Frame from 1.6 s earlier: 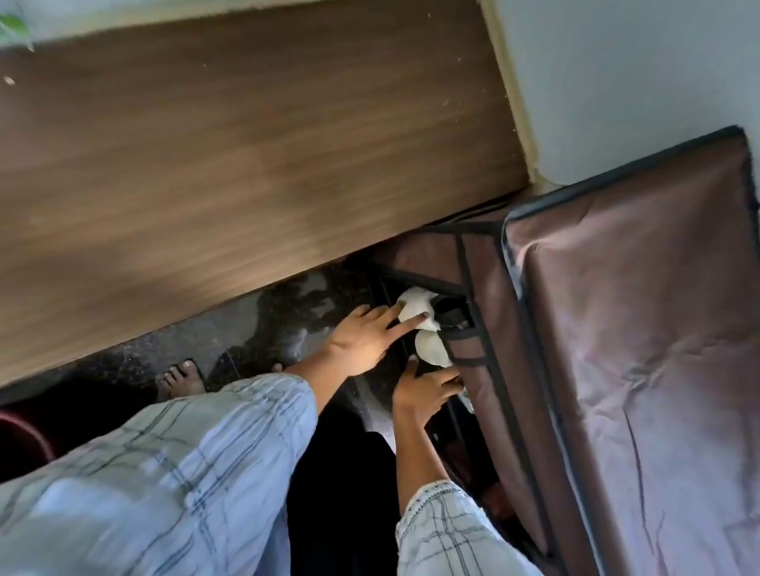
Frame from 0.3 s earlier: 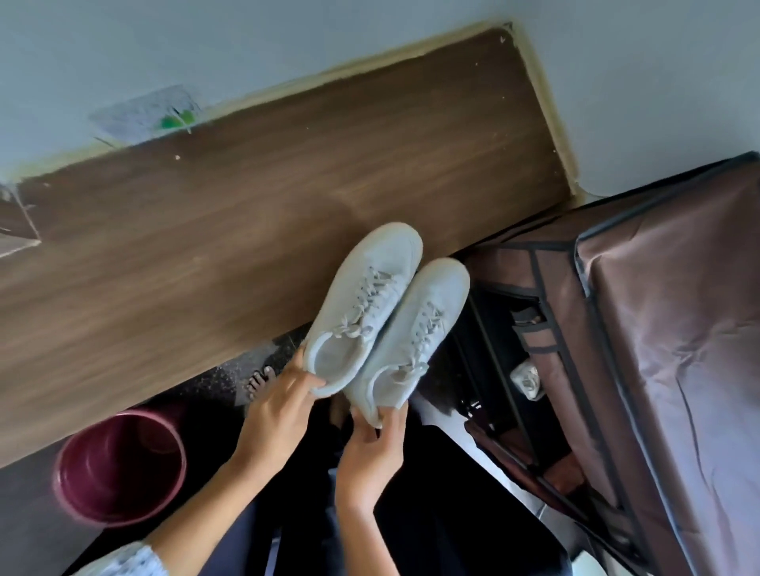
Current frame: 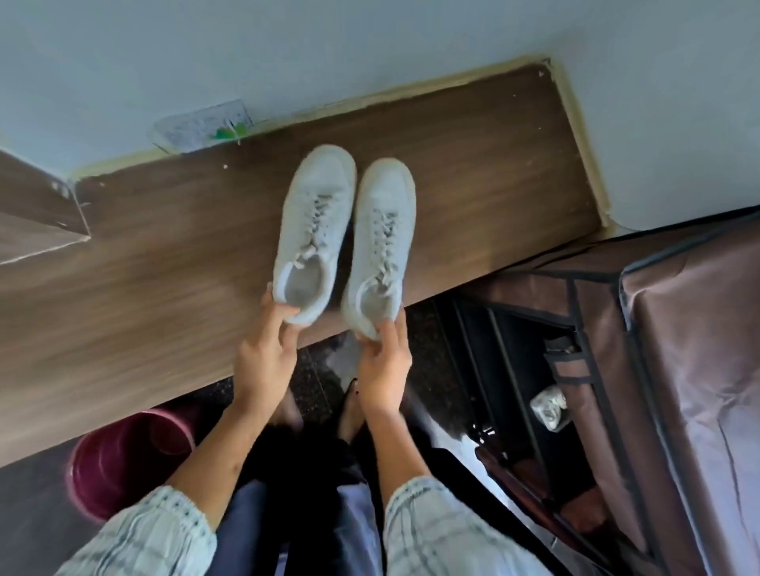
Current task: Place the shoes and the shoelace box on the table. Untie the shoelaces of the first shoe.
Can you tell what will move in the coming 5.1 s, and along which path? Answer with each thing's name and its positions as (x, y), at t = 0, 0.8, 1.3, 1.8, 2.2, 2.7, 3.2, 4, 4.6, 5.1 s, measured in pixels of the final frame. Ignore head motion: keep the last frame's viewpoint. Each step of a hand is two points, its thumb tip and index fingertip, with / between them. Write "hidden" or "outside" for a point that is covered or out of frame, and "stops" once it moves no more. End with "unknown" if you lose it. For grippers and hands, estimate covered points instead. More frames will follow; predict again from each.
white sneaker: (313, 234) (277, 235) (277, 235) (277, 235) (277, 235) (277, 235) (277, 235) (275, 250) (215, 237) (223, 231)
white sneaker: (381, 247) (341, 226) (341, 226) (341, 226) (341, 226) (341, 226) (341, 226) (345, 244) (297, 240) (309, 271)
clear plastic box of shoelaces: (551, 407) (551, 407) (551, 407) (531, 393) (434, 332) (428, 243) stops
white shoelace: (384, 247) (341, 226) (341, 226) (341, 226) (341, 226) (341, 226) (341, 226) (344, 227) (305, 207) (315, 232)
left hand: (297, 324)/(294, 315) (343, 352)/(342, 318) (395, 393)/(405, 374) (398, 378)/(406, 367) (399, 349)/(409, 336) (384, 310)/(398, 295) (344, 381)/(357, 368) (343, 315)/(303, 276) (252, 269)/(191, 257) (292, 272)/(208, 251)
right hand: (370, 340)/(370, 317) (401, 331)/(424, 313) (487, 416)/(529, 425) (515, 407)/(517, 410) (414, 361)/(422, 353) (415, 264)/(426, 251) (381, 346)/(407, 318) (373, 298)/(370, 272) (327, 200)/(323, 190) (305, 227)/(293, 201)

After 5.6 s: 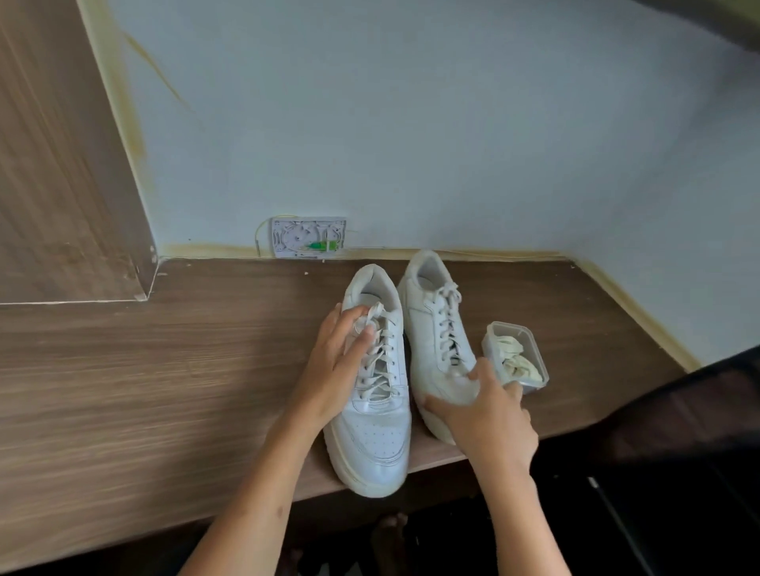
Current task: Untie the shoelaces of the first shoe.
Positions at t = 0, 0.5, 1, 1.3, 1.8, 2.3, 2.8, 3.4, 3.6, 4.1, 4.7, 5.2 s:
white sneaker: (437, 338) (457, 344) stops
white shoelace: (378, 356) (373, 324) (384, 332) (386, 326) (380, 340) (381, 353) (380, 356) (381, 347) (375, 347) (376, 347) (374, 348) (363, 339)
left hand: (374, 325)/(382, 306) (359, 301)/(372, 302) (331, 295)/(328, 275) (369, 314)/(376, 313) (291, 319)/(234, 301) (368, 313)/(371, 297) (377, 331)/(380, 337) (384, 332)/(378, 325) (360, 307)/(358, 311) (370, 323)/(364, 323) (367, 319)/(360, 311) (282, 296)/(278, 295)
right hand: (422, 394)/(471, 370) (376, 332)/(382, 310) (416, 325)/(416, 317) (405, 334)/(424, 302) (476, 327)/(501, 312) (399, 361)/(406, 363) (339, 385)/(439, 346) (340, 375)/(426, 337) (342, 376)/(430, 338) (339, 375)/(427, 335) (336, 376)/(428, 332) (344, 381)/(435, 334)

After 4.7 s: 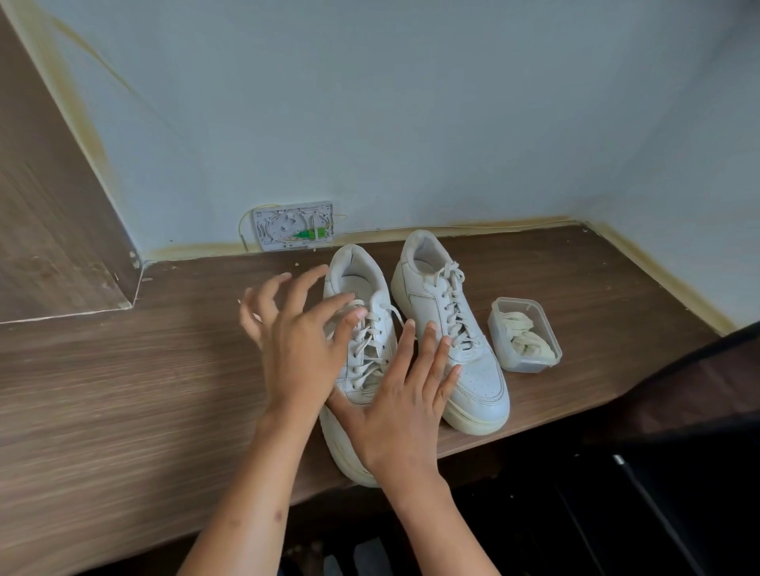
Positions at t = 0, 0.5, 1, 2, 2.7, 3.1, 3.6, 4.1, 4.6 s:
white shoelace: (366, 338) (351, 330) (364, 339) (352, 333) (353, 331) (368, 335) (365, 339) (368, 342) (369, 345)
left hand: (355, 308)/(349, 300) (259, 292)/(257, 291) (334, 308)/(327, 262) (371, 345)/(357, 299) (371, 345)/(357, 300) (372, 344)/(355, 300) (372, 357)/(357, 297) (362, 317)/(368, 313) (368, 329)/(367, 330)
right hand: (324, 373)/(422, 316) (331, 378)/(429, 319) (350, 349)/(391, 299) (369, 310)/(357, 298) (365, 315)/(352, 300) (511, 294)/(496, 293) (421, 292)/(408, 278) (374, 362)/(411, 336) (326, 382)/(434, 340)

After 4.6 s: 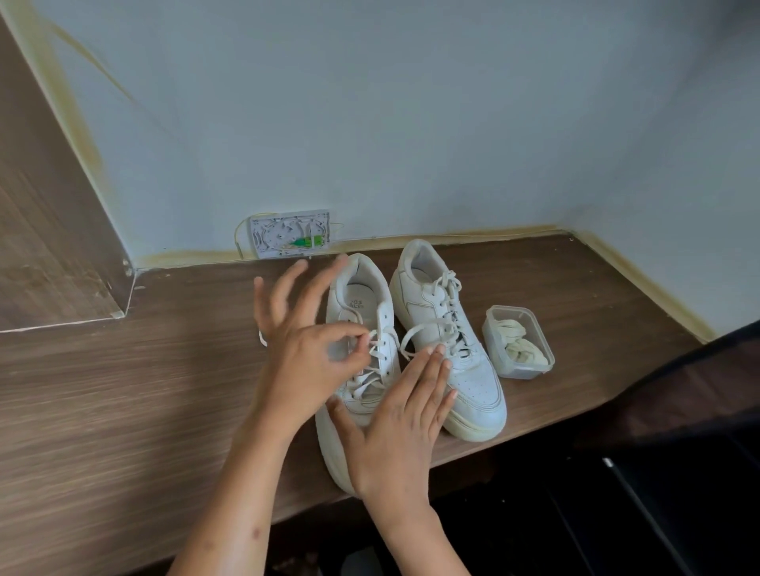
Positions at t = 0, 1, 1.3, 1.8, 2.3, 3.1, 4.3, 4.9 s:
white sneaker: (362, 376) (355, 368) (354, 368) (358, 368) (356, 366) (345, 370) (355, 369) (358, 373)
white shoelace: (372, 354) (358, 348) (359, 350) (362, 350) (359, 349) (342, 350) (354, 345) (364, 349)
left hand: (371, 338)/(369, 339) (313, 328)/(308, 326) (339, 315)/(334, 317) (357, 327)/(350, 320) (345, 315)/(337, 291) (352, 348)/(344, 288) (372, 378)/(347, 313) (373, 382)/(353, 313)
right hand: (329, 392)/(435, 348) (325, 386)/(440, 334) (322, 389)/(435, 331) (318, 385)/(432, 329) (321, 387)/(434, 331) (360, 348)/(372, 308) (381, 320)/(367, 327) (425, 315)/(408, 316)

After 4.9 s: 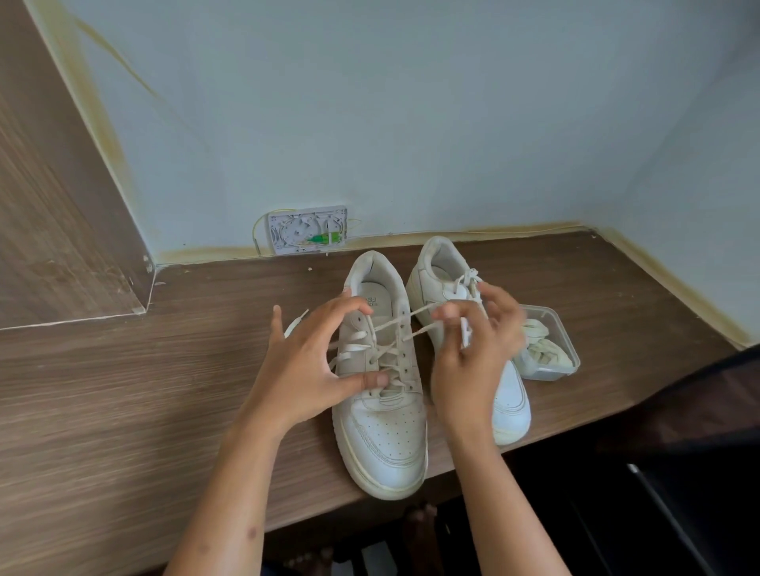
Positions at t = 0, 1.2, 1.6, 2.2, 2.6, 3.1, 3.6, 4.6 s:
white sneaker: (380, 373) (373, 374) (378, 376) (380, 377) (384, 373) (379, 364) (381, 361) (377, 356)
white shoelace: (386, 349) (368, 348) (385, 353) (388, 365) (399, 353) (393, 360) (390, 354) (379, 349)
left hand: (396, 383)/(374, 312) (396, 377)/(376, 306) (393, 379)/(373, 308) (387, 339)/(385, 309) (400, 341)/(398, 348) (390, 339)/(387, 340) (389, 337)/(385, 328) (375, 330)/(369, 323)
right hand: (447, 315)/(430, 315) (379, 337)/(370, 334) (515, 308)/(494, 311) (463, 342)/(517, 310) (360, 399)/(398, 359) (343, 388)/(424, 351) (343, 399)/(422, 323) (332, 381)/(450, 324)

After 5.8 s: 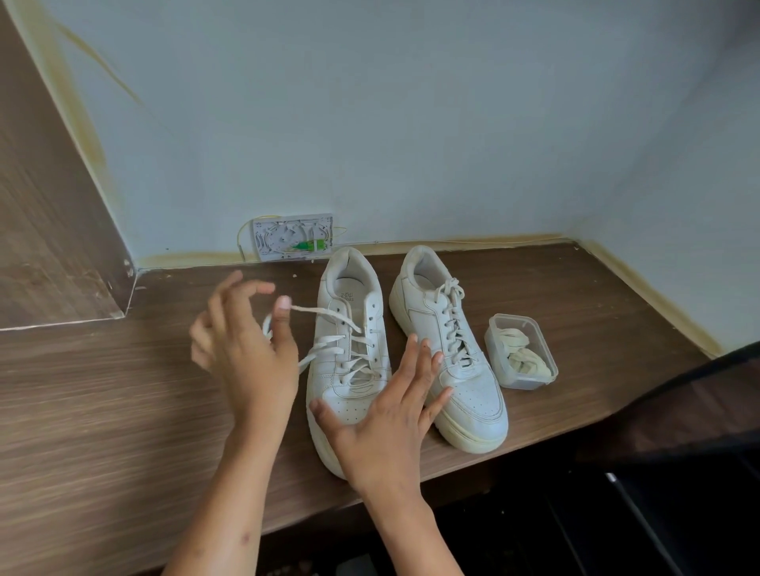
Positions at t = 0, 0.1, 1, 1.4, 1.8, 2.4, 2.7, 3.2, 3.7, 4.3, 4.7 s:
white shoelace: (347, 350) (344, 354) (344, 354) (344, 354) (346, 349) (341, 347) (338, 347) (365, 346) (345, 354) (364, 344) (351, 352)
left hand: (283, 298)/(270, 289) (322, 304)/(312, 288) (289, 325)/(289, 281) (359, 369)/(352, 300) (362, 369)/(350, 299) (358, 370)/(354, 298) (351, 370)/(354, 298) (365, 370)/(348, 296) (355, 374)/(350, 299) (361, 374)/(346, 298) (362, 372)/(347, 298)
right hand: (309, 391)/(424, 335) (309, 389)/(421, 333) (321, 378)/(411, 330) (363, 346)/(353, 321) (369, 337)/(361, 335) (359, 343)/(354, 318) (362, 348)/(360, 315) (427, 330)/(418, 329) (363, 353)/(359, 330) (463, 327)/(466, 324) (362, 349)/(365, 338)

